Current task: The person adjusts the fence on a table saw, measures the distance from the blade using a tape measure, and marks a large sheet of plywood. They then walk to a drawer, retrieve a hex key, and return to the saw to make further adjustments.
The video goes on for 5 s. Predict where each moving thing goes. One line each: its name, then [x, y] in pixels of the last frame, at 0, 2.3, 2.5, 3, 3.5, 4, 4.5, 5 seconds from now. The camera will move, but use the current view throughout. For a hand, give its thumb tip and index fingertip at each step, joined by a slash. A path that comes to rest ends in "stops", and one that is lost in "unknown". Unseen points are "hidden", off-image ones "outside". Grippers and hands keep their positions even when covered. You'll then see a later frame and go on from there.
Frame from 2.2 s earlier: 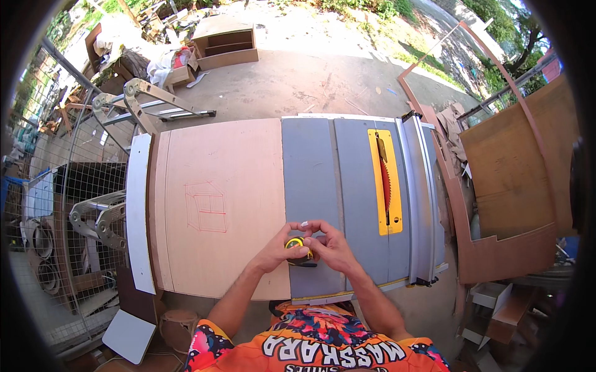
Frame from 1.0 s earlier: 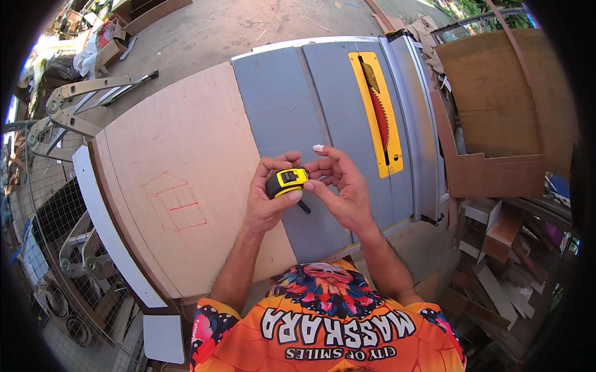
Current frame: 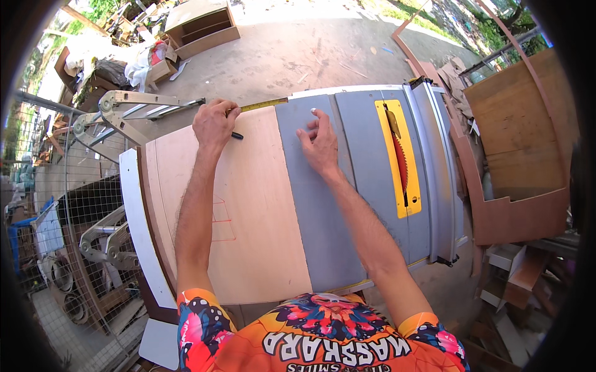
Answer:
yellow and black tape measure: [226, 111] hidden [241, 97] [239, 105] stops
left hand: [239, 110]/[234, 109] [250, 89]/[242, 88] [254, 95]/[246, 94] [250, 103]/[245, 102] stops
right hand: [300, 133]/[312, 116] [302, 148]/[306, 133] [302, 144]/[307, 129] [299, 147]/[305, 131] [301, 150]/[304, 135] stops

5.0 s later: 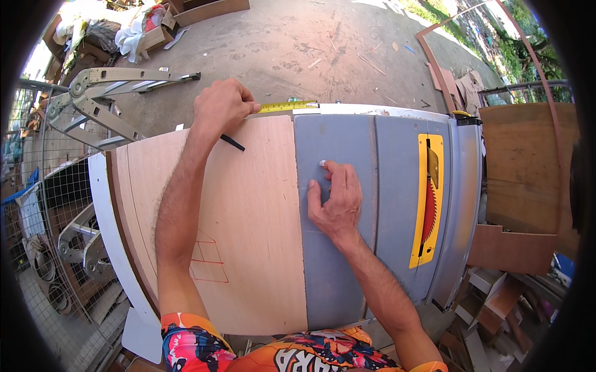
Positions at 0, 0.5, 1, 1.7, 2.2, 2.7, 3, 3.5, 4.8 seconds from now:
yellow and black tape measure: [242, 108] [242, 107] [241, 107] [242, 108] [241, 106] [237, 102] [191, 213] [261, 342] [272, 325]
left hand: [256, 109]/[249, 106] [257, 108]/[249, 104] [255, 107]/[249, 105] [256, 107]/[249, 106] [255, 107]/[249, 105] [254, 102]/[245, 99] [222, 212]/[204, 195] [275, 341]/[268, 339] [285, 323]/[279, 325]
right hand: [318, 184]/[325, 167] [318, 185]/[325, 166] [318, 185]/[325, 166] [317, 184]/[325, 167] [318, 183]/[325, 165] [317, 182]/[325, 164] [324, 169]/[330, 149] [332, 337]/[334, 331] [327, 314]/[326, 314]

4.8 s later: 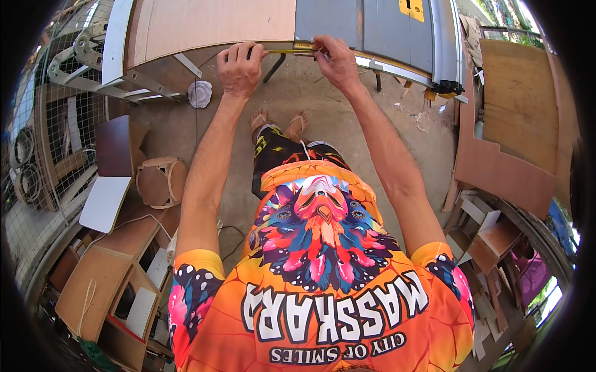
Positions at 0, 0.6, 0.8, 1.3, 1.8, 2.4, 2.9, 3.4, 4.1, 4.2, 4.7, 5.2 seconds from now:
yellow and black tape measure: [250, 52] [250, 51] [249, 50] [247, 48] [246, 51] [249, 48] [248, 49] [248, 49] [250, 47] [241, 44] [239, 4] outside
left hand: [266, 51]/[259, 50] [264, 51]/[259, 48] [263, 51]/[260, 47] [261, 51]/[256, 47] [255, 52]/[252, 48] [263, 52]/[258, 48] [264, 51]/[259, 48] [264, 51]/[259, 48] [263, 49]/[258, 47] [253, 42]/[248, 40] outside [256, 89]/[247, 83]
right hand: [318, 53]/[316, 41] [320, 51]/[314, 41] [323, 53]/[317, 40] [325, 65]/[329, 49] [334, 138]/[339, 131] [333, 146]/[336, 141] [335, 147]/[338, 143] [334, 148]/[337, 143] [334, 147]/[337, 142] [333, 145]/[337, 140] [341, 146]/[345, 143] [344, 146]/[345, 139]

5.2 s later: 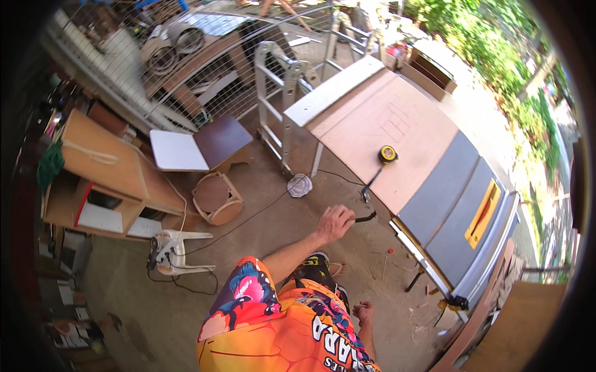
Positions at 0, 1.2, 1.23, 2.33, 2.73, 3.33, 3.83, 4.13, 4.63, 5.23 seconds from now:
left hand: [352, 223]/[351, 215] [180, 353]/[181, 351] [178, 352]/[180, 352] [90, 273]/[91, 272] [99, 251]/[100, 253] [79, 169]/[82, 172] [80, 147]/[81, 150] [81, 133]/[82, 134] [82, 114]/[83, 115] [85, 106]/[86, 106]
right hand: [356, 305]/[360, 302] [187, 289]/[188, 287] [183, 290]/[183, 288] [114, 246]/[116, 244] [102, 215]/[105, 213] [103, 173]/[104, 173] [99, 141]/[101, 140] [99, 129]/[100, 129] [107, 120]/[108, 121] [99, 102]/[100, 101]

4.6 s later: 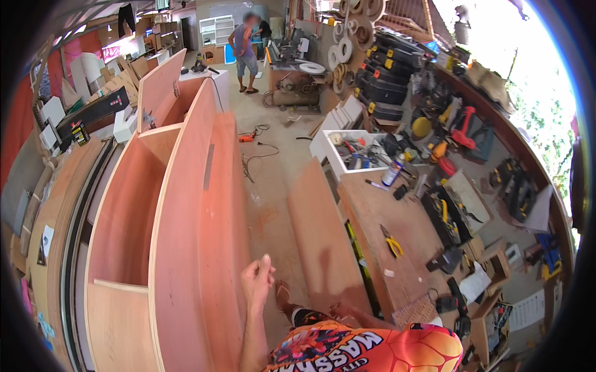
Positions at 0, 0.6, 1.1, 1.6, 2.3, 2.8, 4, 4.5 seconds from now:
silver adjustable wrench: hidden [349, 158] [349, 158] [349, 158] [349, 158] [349, 158] [358, 170] [360, 177]
blue staple gun: hidden [357, 166] [357, 166] [357, 166] [357, 166] [357, 166] [352, 180] [360, 181]
left hand: [268, 261]/[271, 264] [243, 166]/[244, 170] [253, 127]/[252, 128] [290, 127]/[290, 128] [321, 118]/[324, 120] [330, 123]/[335, 126] [334, 142]/[339, 141] [342, 146]/[343, 147]
right hand: [328, 311]/[327, 312] [291, 194]/[292, 191] [316, 161]/[319, 159] [349, 162]/[355, 158] [351, 165]/[360, 165] [337, 146]/[345, 149] [351, 168]/[369, 169] [354, 174]/[368, 181]

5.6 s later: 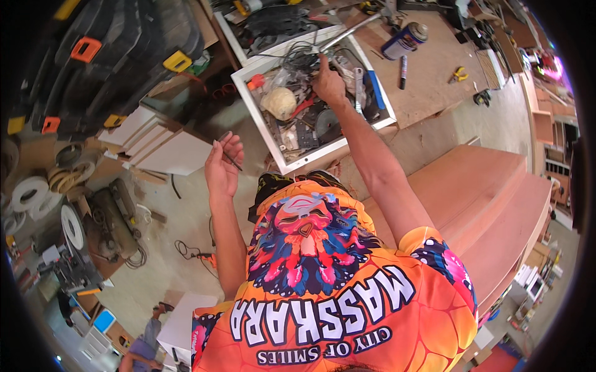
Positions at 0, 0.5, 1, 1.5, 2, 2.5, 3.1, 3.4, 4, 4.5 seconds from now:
dark hex key: [231, 160] [229, 159] [226, 158] [244, 149] [398, 138] [473, 140] [522, 137] [530, 129] [539, 118] [543, 112]
silver hex key: hidden hidden hidden [332, 86] [414, 123] [461, 154] hidden hidden hidden hidden
left hand: [215, 141]/[228, 134] [211, 145]/[226, 136] [208, 146]/[220, 135] [233, 128]/[242, 127] [408, 130]/[408, 140] [474, 144]/[471, 146] [523, 141]/[520, 143] [530, 144]/[527, 144] [538, 124]/[536, 125] [545, 111]/[543, 112]
right hand: [318, 82]/[323, 57] [314, 85]/[322, 70] [316, 79]/[320, 68] [325, 90]/[338, 82] [427, 131]/[431, 131] [464, 154]/[464, 150] [515, 137]/[509, 134] [527, 138]/[522, 137] [531, 124]/[529, 126] [544, 113]/[542, 112]

